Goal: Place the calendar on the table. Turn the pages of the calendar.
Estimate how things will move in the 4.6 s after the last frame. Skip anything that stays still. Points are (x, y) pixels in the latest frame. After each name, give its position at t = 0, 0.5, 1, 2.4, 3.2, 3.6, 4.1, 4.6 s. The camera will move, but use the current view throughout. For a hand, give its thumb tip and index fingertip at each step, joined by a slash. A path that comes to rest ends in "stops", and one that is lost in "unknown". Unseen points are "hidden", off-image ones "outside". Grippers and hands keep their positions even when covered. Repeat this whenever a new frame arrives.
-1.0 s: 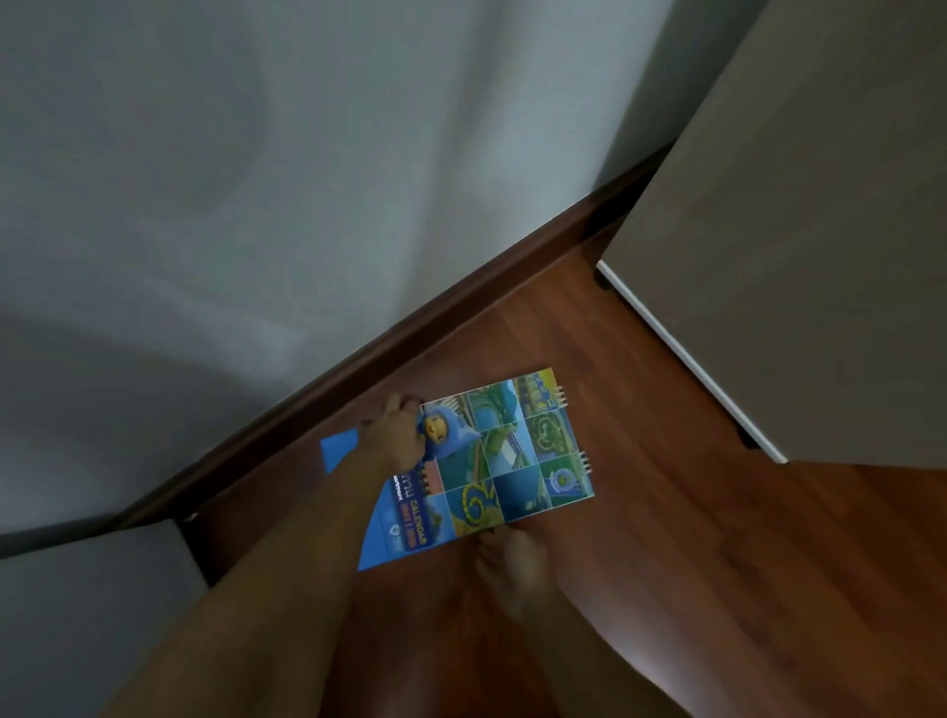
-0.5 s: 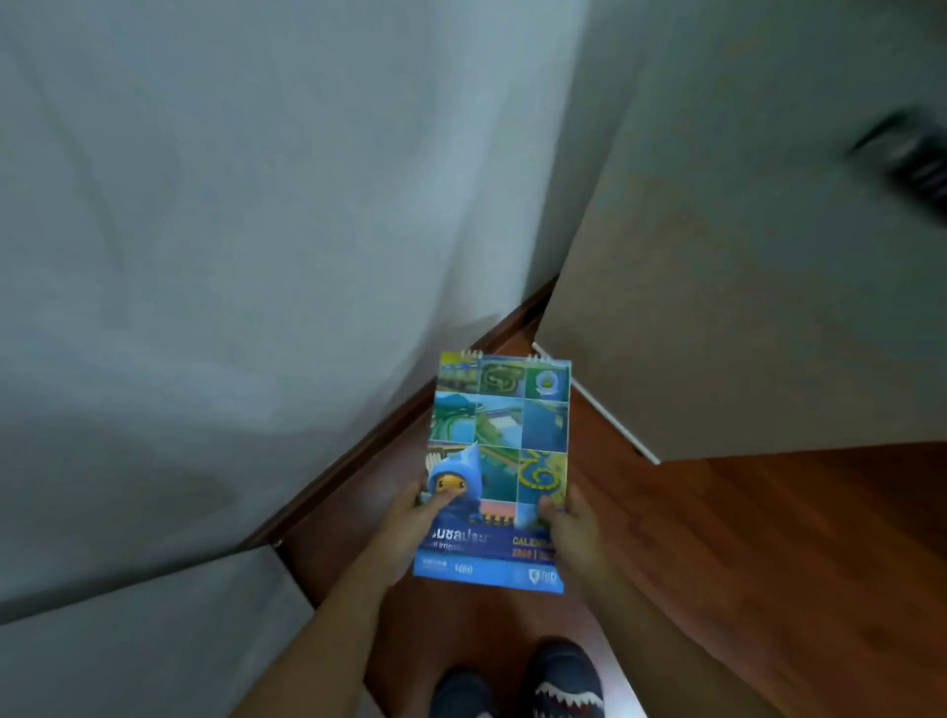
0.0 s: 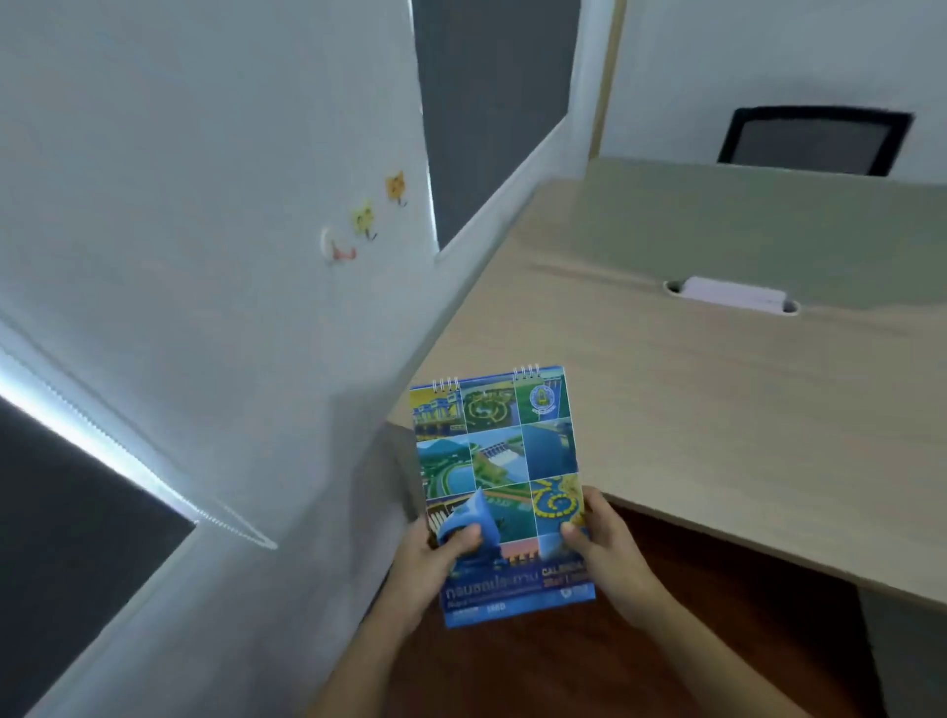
blue spiral-bound desk calendar: (502, 496) (869, 415) (857, 433) (912, 435) (890, 434) (931, 459) (896, 434) (872, 432)
left hand: (474, 540)/(474, 530) (812, 429)/(797, 408) (798, 450)/(776, 431) (838, 314)/(856, 290) (844, 404)/(828, 375) (820, 390)/(844, 378) (845, 311)/(827, 329) (786, 362)/(786, 358)
right hand: (564, 528)/(554, 501) outside/(944, 454) outside/(937, 478) outside outside outside outside outside

